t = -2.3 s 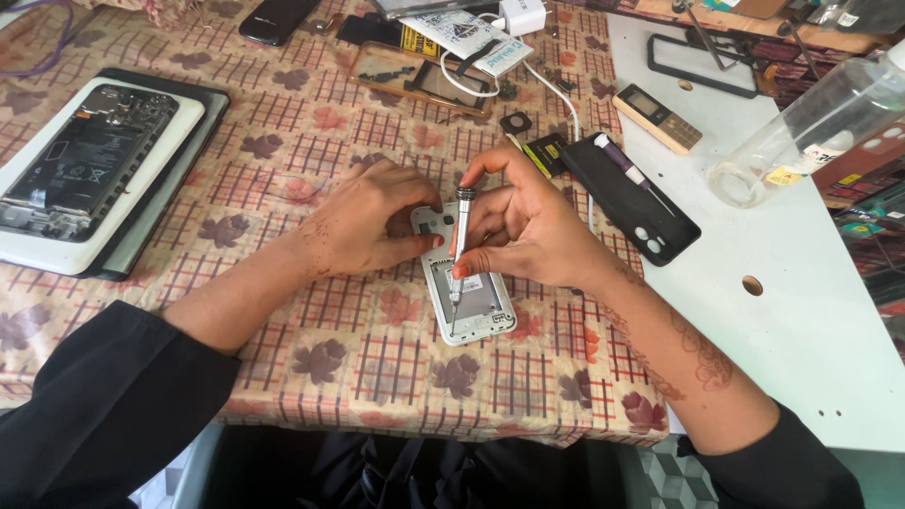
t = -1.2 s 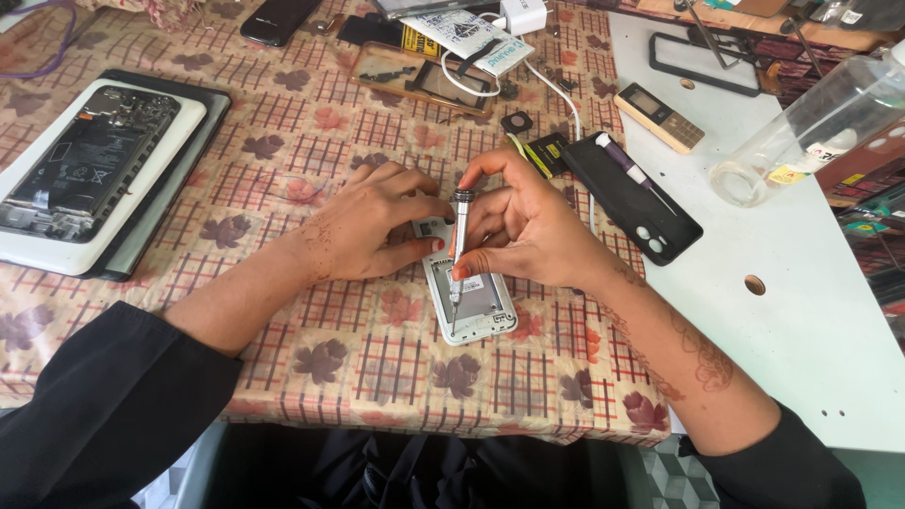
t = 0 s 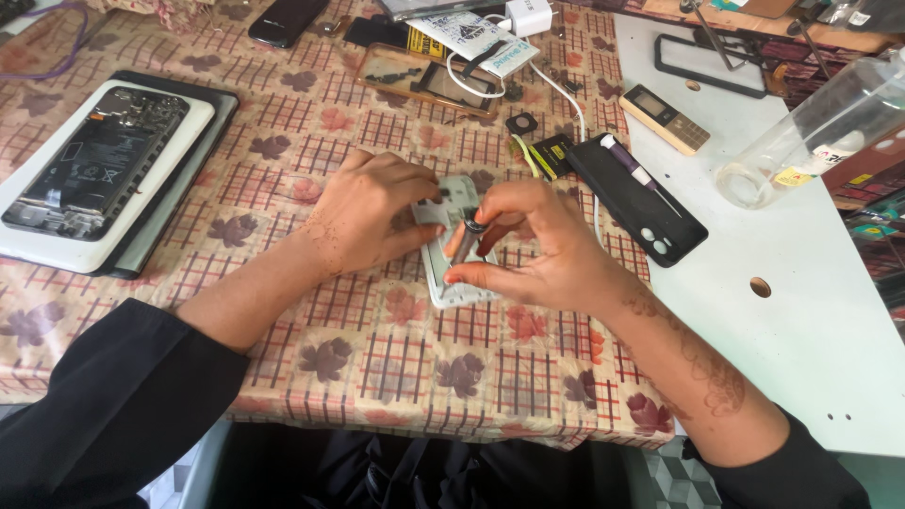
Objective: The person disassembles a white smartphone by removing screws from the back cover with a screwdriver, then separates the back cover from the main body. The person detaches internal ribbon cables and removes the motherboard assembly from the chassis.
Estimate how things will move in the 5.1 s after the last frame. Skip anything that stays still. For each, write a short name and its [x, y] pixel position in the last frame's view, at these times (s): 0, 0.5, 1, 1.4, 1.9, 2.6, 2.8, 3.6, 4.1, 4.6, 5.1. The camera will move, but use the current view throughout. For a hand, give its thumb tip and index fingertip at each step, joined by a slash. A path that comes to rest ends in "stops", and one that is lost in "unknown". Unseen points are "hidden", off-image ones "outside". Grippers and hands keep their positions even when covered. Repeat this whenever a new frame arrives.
silver precision screwdriver with black cap: [461, 249] [453, 244] [451, 254] [447, 248] [447, 250] [447, 246] [456, 244] [437, 262] [448, 245] [452, 244] [443, 245]
left hand: [432, 239]/[434, 201] [430, 232]/[430, 197] [428, 230]/[421, 188] [423, 240]/[434, 177] [427, 241]/[442, 172] [426, 243]/[439, 179] [431, 243]/[441, 181] [423, 240]/[440, 180] [418, 245]/[439, 173] [430, 241]/[438, 174] [414, 221]/[417, 183]
right hand: [457, 277]/[480, 213] [451, 260]/[470, 205] [438, 287]/[460, 217] [439, 275]/[454, 216] [441, 281]/[459, 214] [445, 256]/[462, 205] [449, 262]/[476, 200] [442, 272]/[449, 235] [451, 265]/[467, 214] [452, 261]/[472, 212] [447, 271]/[465, 213]

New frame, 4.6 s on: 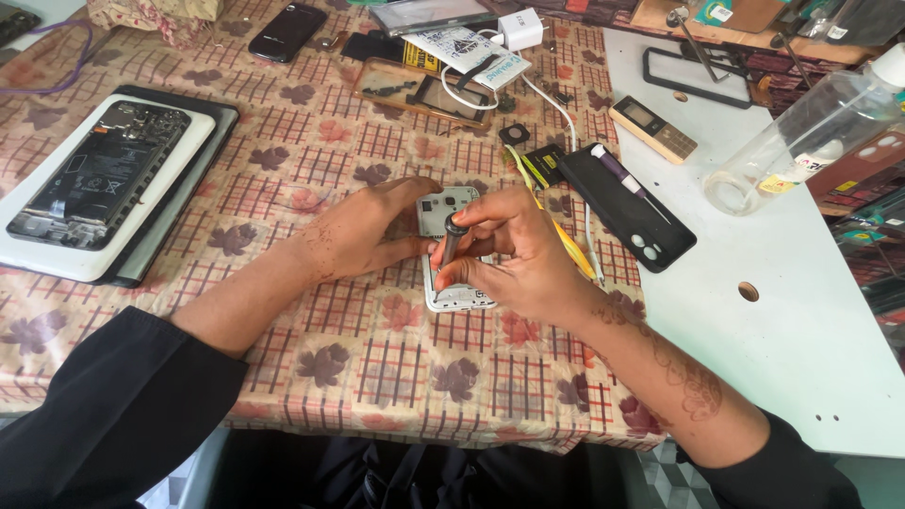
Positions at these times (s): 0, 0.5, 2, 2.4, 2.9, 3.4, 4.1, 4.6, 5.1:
silver precision screwdriver with black cap: [448, 253] [440, 254] [456, 242] [468, 233] [441, 249] [439, 250] [507, 213] [511, 219] [512, 218]
left hand: [428, 250]/[435, 185] [412, 231]/[414, 194] [390, 259]/[389, 250] [400, 267]/[402, 256] [401, 257]/[410, 238] [413, 225]/[407, 220] [432, 256]/[443, 210] stops
right hand: [449, 269]/[467, 221] [444, 280]/[460, 223] [446, 249]/[479, 201] [457, 244]/[503, 206] [442, 262]/[478, 231] [440, 264]/[473, 228] [507, 201]/[532, 151] [512, 208]/[529, 155] [509, 210]/[524, 156]

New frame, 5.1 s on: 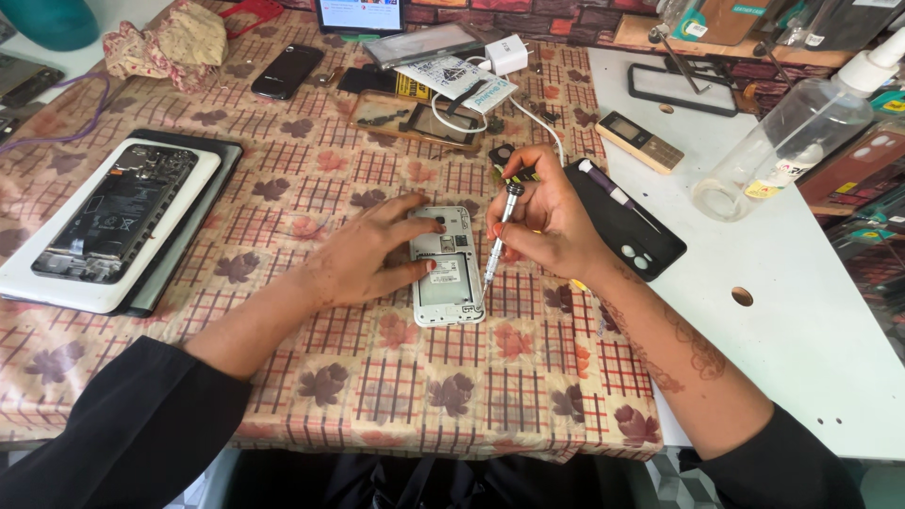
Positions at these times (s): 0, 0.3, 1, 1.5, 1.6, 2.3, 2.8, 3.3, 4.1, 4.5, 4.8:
white smartphone with open back: [445, 266] [445, 266] [450, 265] [444, 246] stops
silver precision screwdriver with black cap: [501, 235] [500, 234] [545, 163] [509, 196] [505, 198] [481, 223] [476, 224] [472, 241] [472, 241] [478, 234] [474, 234]
left hand: [426, 272]/[437, 230] [444, 346]/[479, 299] [445, 340]/[476, 318] [426, 313]/[461, 293] [424, 312]/[460, 285] [422, 313]/[453, 295] [424, 311]/[456, 291] [415, 312]/[452, 290] [413, 310]/[449, 290] [410, 294]/[433, 273] [393, 303]/[416, 282]
right hand: [497, 227]/[508, 175] [499, 229]/[508, 177] [559, 143]/[577, 122] [502, 213]/[527, 136] [496, 220]/[520, 139] [476, 247]/[490, 165] [474, 248]/[485, 168] [469, 251]/[491, 206] [470, 254]/[497, 204] [479, 248]/[498, 200] [472, 242]/[493, 199]

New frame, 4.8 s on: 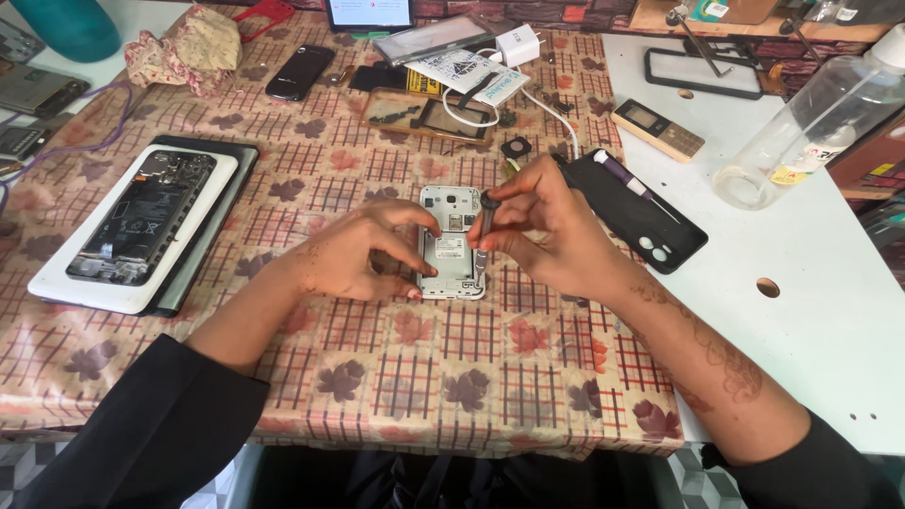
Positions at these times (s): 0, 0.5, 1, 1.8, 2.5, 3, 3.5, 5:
white smartphone with open back: [451, 242] [453, 243] [453, 243] [454, 247] [450, 248] [449, 249] [450, 249] [422, 273]
silver precision screwdriver with black cap: [485, 229] [496, 236] [488, 236] [498, 230] [501, 224] [503, 235] [499, 232] [502, 181]
left hand: [406, 300]/[428, 279] [406, 299]/[424, 282] [410, 299]/[422, 284] [419, 310]/[416, 284] [421, 310]/[416, 286] [419, 308]/[418, 284] [417, 309]/[417, 283] [398, 263]/[415, 177]
right hand: [483, 238]/[504, 194] [491, 256]/[521, 195] [485, 259]/[503, 200] [492, 252]/[511, 191] [513, 228]/[531, 190] [508, 228]/[539, 191] [507, 222]/[531, 192] [494, 216]/[507, 147]

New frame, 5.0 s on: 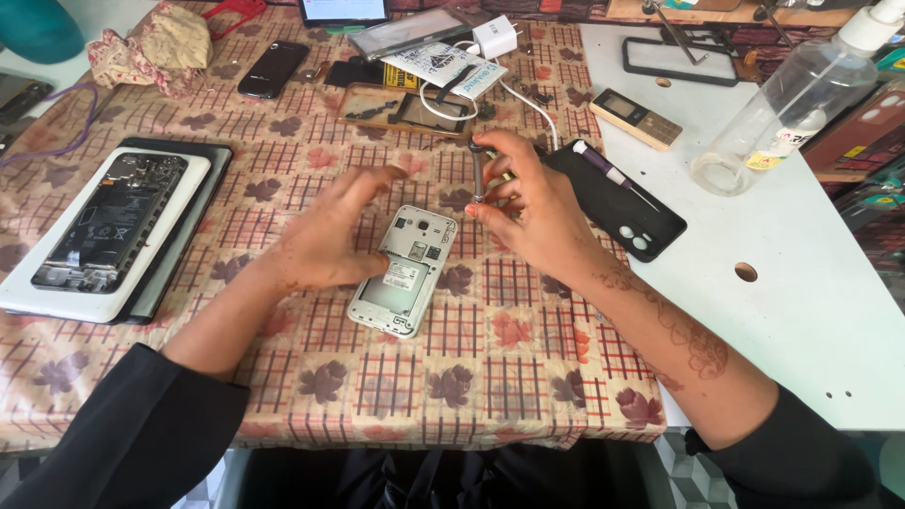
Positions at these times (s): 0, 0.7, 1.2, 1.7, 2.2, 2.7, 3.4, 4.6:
silver precision screwdriver with black cap: [478, 175] [461, 210] [458, 222] [457, 224] [452, 237] [443, 245] [446, 230] [453, 226]
left hand: [378, 263]/[391, 175] [398, 317]/[428, 224] [392, 333]/[434, 244] [391, 334]/[434, 248] [395, 334]/[435, 249] [392, 333]/[431, 249] [395, 337]/[431, 289] [369, 317]/[405, 240]
right hand: [472, 211]/[482, 141] [455, 239]/[473, 161] [452, 248]/[463, 173] [450, 251]/[457, 177] [449, 249]/[447, 193] [439, 270]/[441, 210] [442, 258]/[445, 179] [451, 246]/[447, 181]

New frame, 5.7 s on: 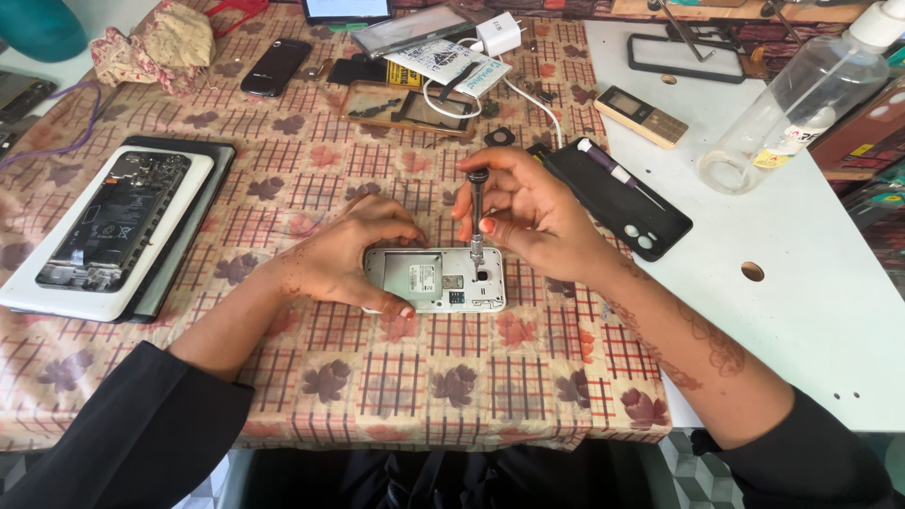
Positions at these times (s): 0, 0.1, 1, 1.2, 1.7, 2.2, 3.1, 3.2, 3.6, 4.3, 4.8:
silver precision screwdriver with black cap: [477, 216] [478, 216] [459, 223] [457, 226] [464, 227] [476, 211] [476, 209] [471, 212] [470, 214] [473, 214] [452, 212]
left hand: [395, 317]/[420, 245] [396, 317]/[419, 245] [376, 271]/[363, 260] [358, 268]/[337, 258] [365, 263]/[339, 253] [393, 337]/[422, 242] [406, 339]/[415, 253] [408, 340]/[417, 252] [408, 340]/[434, 219] [409, 338]/[434, 217] [408, 332]/[416, 250]
right hand: [479, 228]/[462, 168] [482, 226]/[465, 165] [464, 227]/[470, 181] [468, 230]/[461, 186] [471, 234]/[462, 182] [479, 211]/[479, 165] [477, 213]/[477, 165] [468, 222]/[470, 171] [465, 225]/[463, 177] [476, 214]/[475, 162] [441, 248]/[440, 174]

